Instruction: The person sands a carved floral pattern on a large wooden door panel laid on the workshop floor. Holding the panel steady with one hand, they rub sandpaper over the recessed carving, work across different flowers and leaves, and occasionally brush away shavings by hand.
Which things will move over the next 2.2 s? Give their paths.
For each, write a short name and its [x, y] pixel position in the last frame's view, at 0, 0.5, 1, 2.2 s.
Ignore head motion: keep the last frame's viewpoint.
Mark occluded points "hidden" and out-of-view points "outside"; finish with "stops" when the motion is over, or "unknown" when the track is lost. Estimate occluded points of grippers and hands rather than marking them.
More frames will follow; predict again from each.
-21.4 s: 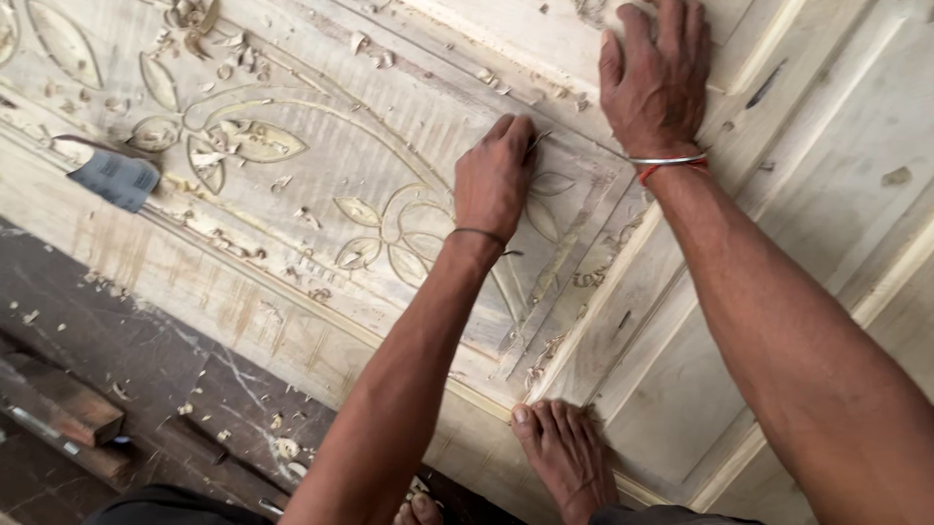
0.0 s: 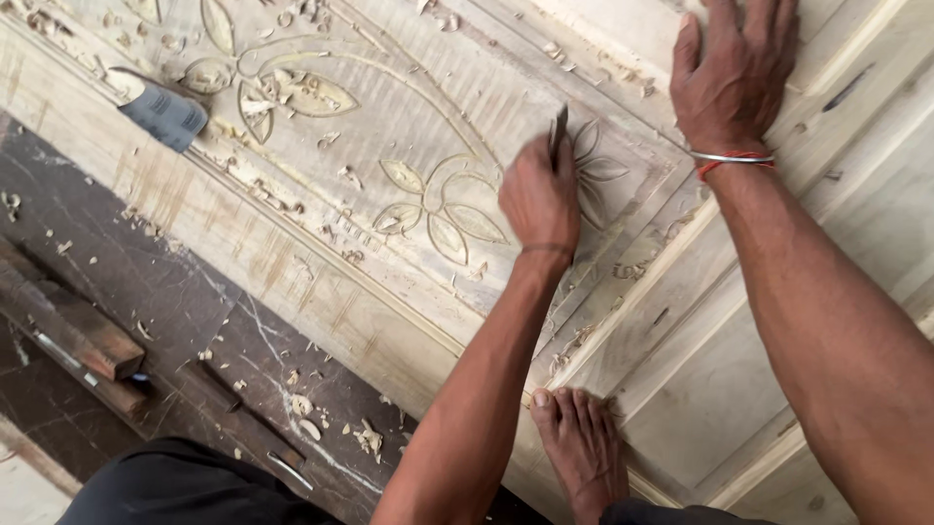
small folded piece of sandpaper: [558, 133] [566, 147] stops

